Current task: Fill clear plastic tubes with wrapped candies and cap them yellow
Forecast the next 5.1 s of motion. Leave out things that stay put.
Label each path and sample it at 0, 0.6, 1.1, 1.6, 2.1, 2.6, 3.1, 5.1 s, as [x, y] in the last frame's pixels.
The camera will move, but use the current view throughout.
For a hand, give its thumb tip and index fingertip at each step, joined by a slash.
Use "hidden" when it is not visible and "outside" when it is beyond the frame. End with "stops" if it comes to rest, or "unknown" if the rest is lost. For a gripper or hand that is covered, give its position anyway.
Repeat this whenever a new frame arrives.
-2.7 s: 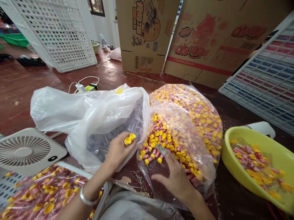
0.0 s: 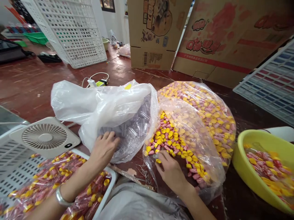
yellow-capped candy tube: [158, 161] [148, 167] [124, 150] [119, 148] [131, 155] [143, 163] [115, 145] hidden
pink candy with yellow cap: hidden hidden hidden [150, 159] [161, 155] [152, 163] hidden hidden
clear plastic tube: hidden hidden hidden hidden [145, 155] [151, 171] hidden hidden
left hand: [116, 142]/[120, 142] [152, 169]/[152, 175] [117, 153]/[125, 151] [125, 149]/[128, 145] [144, 156]/[143, 153] [156, 168]/[157, 166] [110, 145]/[114, 147] unknown
right hand: [159, 161]/[157, 161] [145, 185]/[149, 165] [156, 161]/[155, 157] [152, 158]/[151, 160] [164, 156]/[166, 150] [144, 176]/[150, 160] [163, 155]/[163, 156] [172, 157]/[168, 156]

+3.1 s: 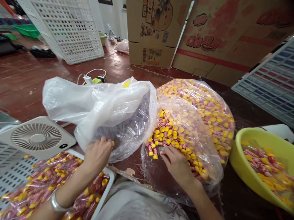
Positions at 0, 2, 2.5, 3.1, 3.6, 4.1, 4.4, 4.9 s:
pink candy with yellow cap: hidden hidden [164, 158] [148, 155] [150, 163] [148, 157] [140, 129] [129, 150]
clear plastic tube: hidden hidden hidden [132, 158] [145, 168] hidden hidden hidden
right hand: [161, 154]/[161, 155] [170, 155]/[167, 154] [169, 160]/[168, 161] [155, 158]/[156, 154] [157, 163]/[154, 161] [146, 174]/[153, 151] [166, 147]/[165, 149] [159, 152]/[155, 150]

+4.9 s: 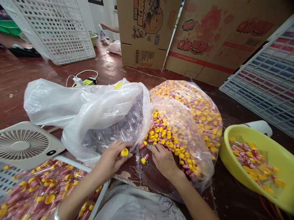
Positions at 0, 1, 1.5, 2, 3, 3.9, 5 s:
pink candy with yellow cap: [124, 153] [137, 163] [122, 139] [118, 152] [103, 190] [102, 212] [127, 183]
yellow-capped candy tube: hidden [146, 166] [125, 137] [122, 150] [112, 189] [111, 208] [135, 178]
pink candy with yellow cap: hidden hidden [162, 171] [160, 166] hidden hidden [147, 192]
left hand: [130, 152]/[133, 148] [151, 165]/[151, 166] [119, 138]/[126, 138] unknown
right hand: [154, 152]/[150, 151] [138, 181]/[144, 158] [164, 164]/[165, 161] [161, 160]/[165, 169] [138, 175]/[142, 180] [131, 204]/[134, 206] [137, 205]/[143, 174]

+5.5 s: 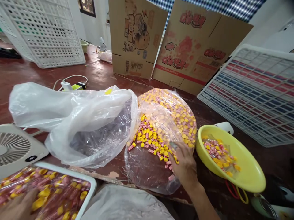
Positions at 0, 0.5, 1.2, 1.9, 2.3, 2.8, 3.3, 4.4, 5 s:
yellow-capped candy tube: hidden hidden hidden hidden hidden hidden hidden [138, 154] [117, 137]
right hand: [167, 152]/[170, 146] [170, 142]/[172, 142] [153, 148]/[150, 144] [168, 139]/[169, 138] [225, 143]/[229, 141] [172, 173]/[169, 161] [153, 155]/[149, 149] [140, 154]/[138, 148] [152, 154]/[155, 146]

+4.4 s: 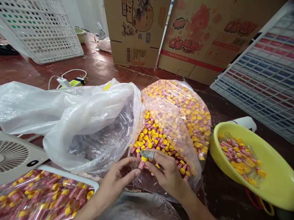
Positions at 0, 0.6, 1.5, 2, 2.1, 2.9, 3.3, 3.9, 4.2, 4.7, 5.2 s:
yellow-capped candy tube: [142, 164] [118, 140] [136, 191] [132, 161] [129, 158] [108, 154] [128, 175] [138, 172] [136, 166] [70, 187] hidden
yellow-capped candy tube: hidden hidden [149, 166] [146, 163] [136, 154] [111, 151] [131, 173] [141, 169] [139, 164] [78, 182] hidden
yellow-capped candy tube: hidden hidden hidden hidden hidden hidden [152, 174] [150, 170] [145, 169] hidden hidden
left hand: [143, 169]/[143, 166] [126, 140]/[125, 139] [137, 179]/[151, 173] [143, 164]/[145, 150] [135, 158]/[138, 143] [120, 154]/[120, 148] [138, 178]/[139, 171] [151, 177]/[149, 173] [148, 168]/[146, 167] [91, 187]/[90, 180] [117, 141]/[118, 142]
right hand: [145, 165]/[141, 157] [159, 160]/[162, 151] [154, 158]/[149, 157] [138, 178]/[144, 155] [141, 177]/[146, 154] [147, 176]/[150, 170] [151, 177]/[151, 168] [148, 170]/[152, 165] [137, 187]/[146, 161] [147, 170]/[150, 167] [148, 171]/[146, 171]

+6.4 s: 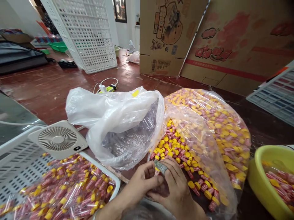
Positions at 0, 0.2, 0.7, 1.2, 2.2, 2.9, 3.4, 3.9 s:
yellow-capped candy tube: [157, 173] [144, 163] [123, 151] [153, 173] [126, 145] [147, 174] [120, 182] hidden
yellow-capped candy tube: hidden hidden [171, 178] [168, 172] [130, 144] [156, 175] [129, 181] hidden
yellow-capped candy tube: hidden hidden hidden hidden hidden [163, 178] [136, 181] hidden
left hand: [166, 180]/[164, 174] [142, 166]/[148, 158] [128, 152]/[128, 151] [167, 186]/[169, 178] [131, 145]/[131, 143] [166, 186]/[160, 186] [132, 185]/[132, 176] [103, 157]/[102, 155]
right hand: [147, 186]/[155, 168] [162, 178]/[167, 159] [171, 179]/[170, 180] [176, 166]/[172, 165] [167, 167]/[166, 169] [162, 187]/[166, 175] [156, 194]/[163, 172] [183, 177]/[181, 176]

